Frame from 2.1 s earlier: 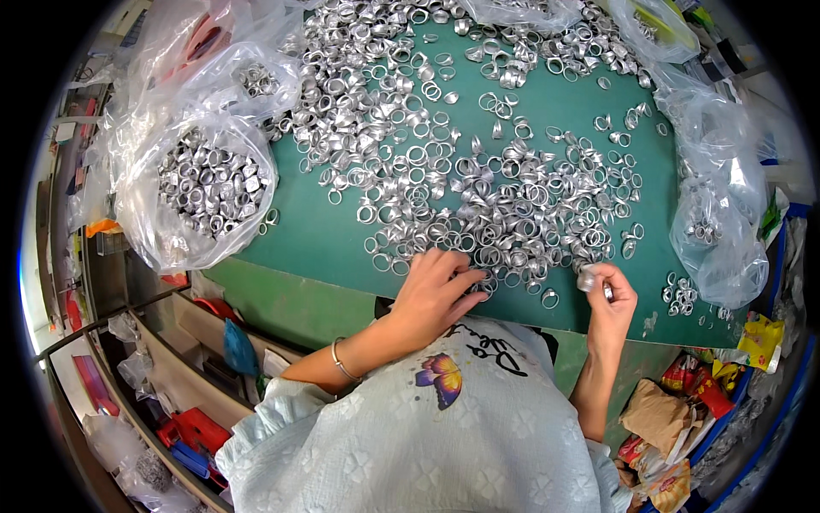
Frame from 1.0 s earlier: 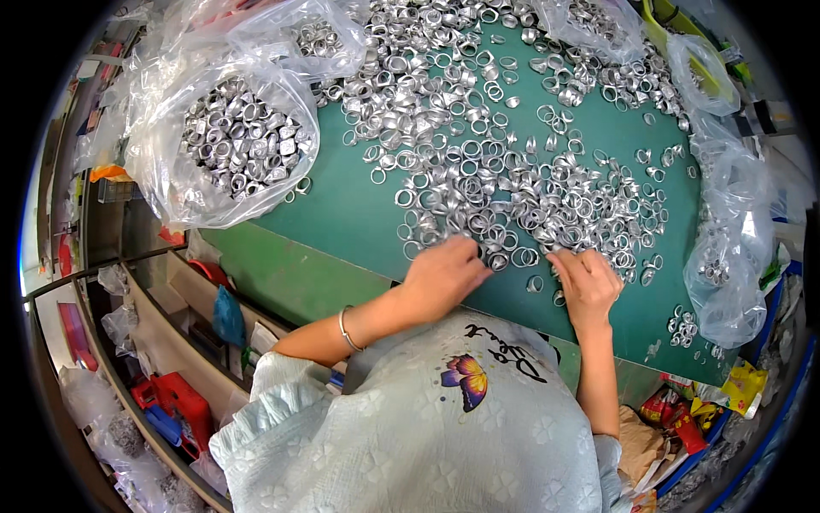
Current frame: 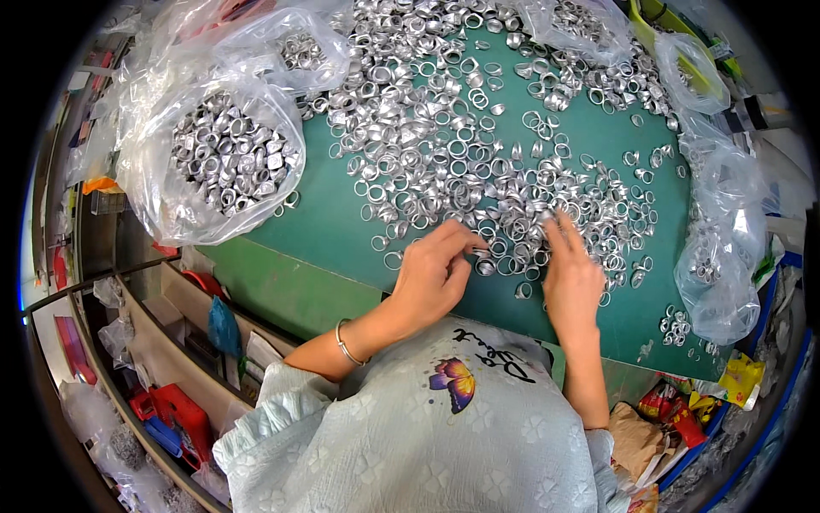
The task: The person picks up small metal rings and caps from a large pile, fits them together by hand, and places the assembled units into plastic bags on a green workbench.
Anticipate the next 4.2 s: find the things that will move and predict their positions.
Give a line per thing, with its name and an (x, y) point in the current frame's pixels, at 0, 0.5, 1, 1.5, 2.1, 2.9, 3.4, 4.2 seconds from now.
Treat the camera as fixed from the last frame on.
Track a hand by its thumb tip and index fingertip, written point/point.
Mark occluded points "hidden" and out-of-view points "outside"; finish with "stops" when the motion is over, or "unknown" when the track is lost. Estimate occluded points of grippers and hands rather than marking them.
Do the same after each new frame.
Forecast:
handful of silver rings: hidden (597, 266) (579, 248) (578, 239) (601, 248) (595, 272) (600, 306) (643, 333)
small bunch of silver rings: hidden hidden hidden hidden hidden (531, 214) (549, 257) (584, 280)
silver ring: hidden hidden hidden (555, 219) (576, 225) (571, 243) (586, 268) (646, 308)
left hand: (459, 253)/(482, 242) (475, 254)/(507, 240) (445, 259)/(475, 253) (466, 232)/(493, 224) (505, 191)/(506, 188) (549, 228)/(549, 216) (579, 279)/(586, 258) (594, 288)/(614, 275)
right hand: (561, 261)/(550, 224) (582, 244)/(577, 237) (559, 233)/(566, 225) (561, 219)/(563, 213) (583, 228)/(581, 222) (572, 250)/(570, 239) (582, 277)/(590, 267) (652, 314)/(650, 310)

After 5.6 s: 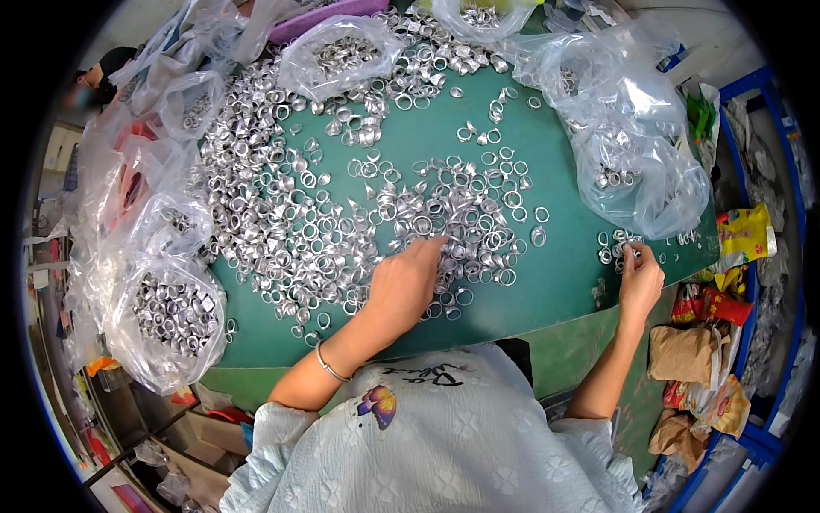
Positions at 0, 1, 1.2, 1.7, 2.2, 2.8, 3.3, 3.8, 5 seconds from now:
handful of silver rings: hidden (542, 170) (531, 165) (545, 178) (483, 188) (479, 181) (517, 180) (455, 230) (456, 177)
small bunch of silver rings: hidden (458, 121) (442, 134) hidden hidden (392, 170) (335, 198) (281, 310) (291, 340)
left hand: (435, 258)/(442, 240) (468, 104)/(468, 114) (459, 111)/(456, 120) (473, 158)/(475, 156) (455, 194)/(458, 185) (415, 161)/(416, 170) (354, 189)/(360, 181) (289, 289)/(293, 276) (295, 321)/(296, 314)
right hand: (630, 245)/(633, 249) (519, 166)/(522, 160) (512, 164)/(518, 162) (536, 168)/(528, 162) (477, 194)/(472, 179) (465, 183)/(471, 179) (514, 162)/(506, 171) (437, 209)/(436, 223) (430, 178)/(430, 171)

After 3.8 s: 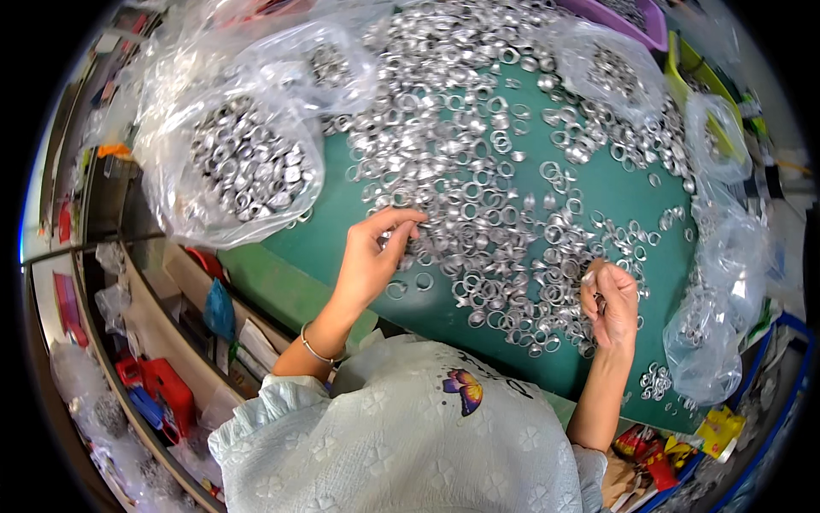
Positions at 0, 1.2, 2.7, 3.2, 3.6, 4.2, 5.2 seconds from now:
handful of silver rings: (598, 298) (617, 250) hidden hidden (517, 275) hidden (461, 274)
small bunch of silver rings: (386, 239) (365, 268) (382, 289) hidden hidden hidden hidden
left hand: (410, 225)/(423, 215) (385, 254)/(389, 246) (402, 281)/(393, 264) (416, 281)/(410, 260) (397, 261)/(385, 241) (396, 242)/(387, 220) (411, 257)/(422, 266)
right hand: (598, 270)/(588, 278) (600, 233)/(601, 226) (480, 269)/(480, 259) (448, 265)/(450, 268) (526, 253)/(516, 252) (423, 236)/(436, 244) (435, 264)/(438, 253)

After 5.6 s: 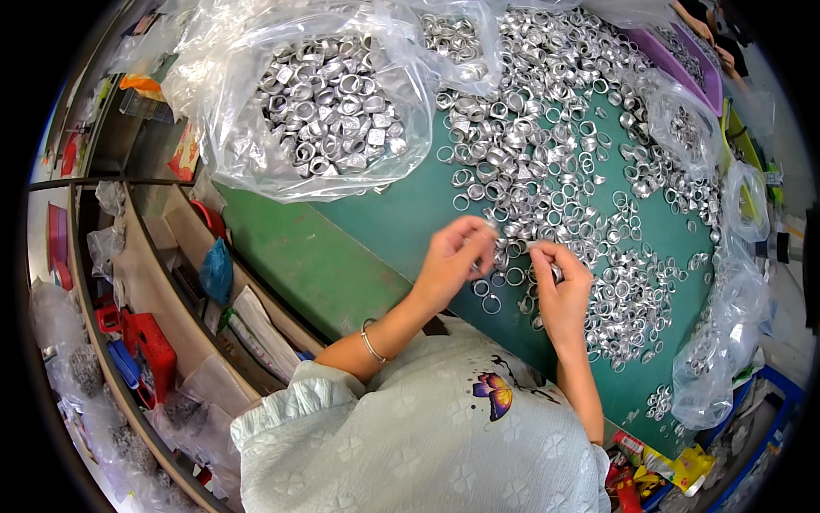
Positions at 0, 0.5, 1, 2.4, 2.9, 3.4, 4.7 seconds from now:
handful of silver rings: (556, 272) (546, 284) (535, 297) hidden hidden (573, 249) hidden
left hand: (487, 230)/(493, 237) (477, 248)/(478, 241) (456, 222)/(452, 199) (455, 231)/(450, 231) (477, 231)/(474, 222) (457, 203)/(452, 177) (489, 228)/(491, 220)
right hand: (534, 254)/(535, 249) (487, 313)/(498, 300) (502, 297)/(512, 291) (481, 210)/(483, 208) (496, 222)/(500, 217) (579, 228)/(570, 235) (549, 231)/(552, 227)

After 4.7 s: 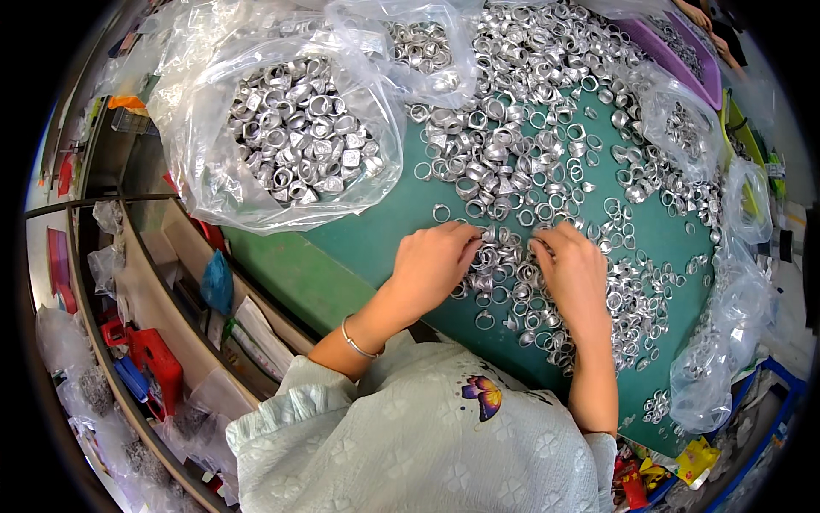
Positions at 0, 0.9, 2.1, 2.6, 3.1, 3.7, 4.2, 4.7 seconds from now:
handful of silver rings: hidden hidden (612, 260) (585, 255) (578, 255) (587, 234) (582, 269) (538, 286)
small bunch of silver rings: hidden (482, 282) hidden hidden (516, 243) (504, 236) (519, 270) (529, 287)
left hand: (474, 245)/(475, 236) (510, 286)/(523, 276) (517, 223)/(524, 201) (535, 249)/(546, 226) (540, 258)/(549, 232) (516, 200)/(535, 208) (522, 230)/(547, 246) (541, 243)/(567, 256)
right hand: (536, 245)/(540, 240) (521, 227)/(531, 224) (616, 228)/(599, 221) (560, 248)/(557, 235) (554, 247)/(551, 238) (563, 218)/(569, 213) (550, 258)/(554, 248) (559, 271)/(566, 260)

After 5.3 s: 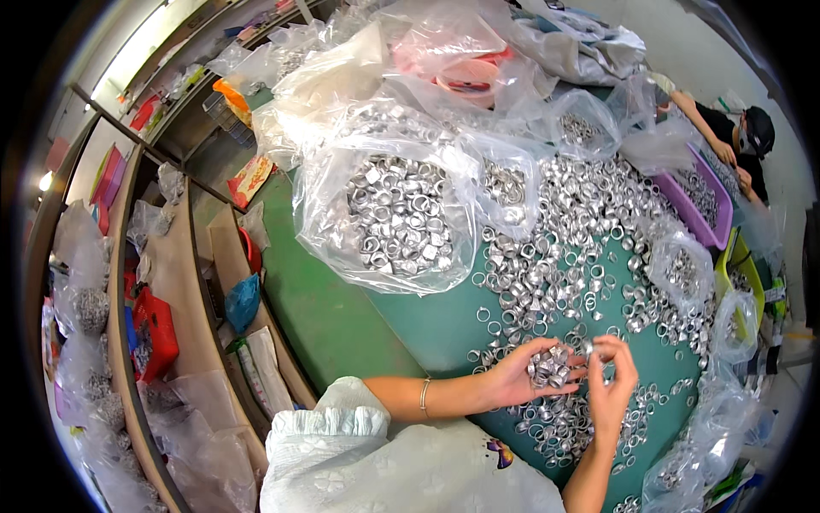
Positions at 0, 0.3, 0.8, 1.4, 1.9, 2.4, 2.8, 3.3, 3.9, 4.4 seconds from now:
handful of silver rings: (550, 368) (557, 361) (425, 222) hidden hidden hidden hidden hidden hidden hidden
small bunch of silver rings: (545, 369) (552, 363) (424, 225) hidden hidden hidden hidden hidden hidden hidden
silver signet ring: hidden hidden hidden hidden hidden (374, 195) (382, 205) (395, 222) hidden hidden
left hand: (553, 340)/(569, 350) (555, 333)/(568, 343) (412, 200)/(419, 196) (429, 183)/(419, 164) (415, 192)/(414, 170) (382, 196)/(380, 176) (410, 199)/(408, 179) (384, 210)/(396, 211) (382, 183)/(378, 169) (379, 187)/(395, 186)
right hand: (594, 358)/(597, 354) (579, 369)/(586, 359) (576, 380)/(578, 376) (572, 391)/(573, 388) (464, 258)/(459, 236) (447, 205)/(451, 197) (442, 182)/(444, 179) (406, 225)/(406, 216) (418, 183)/(426, 162) (425, 180)/(427, 169)

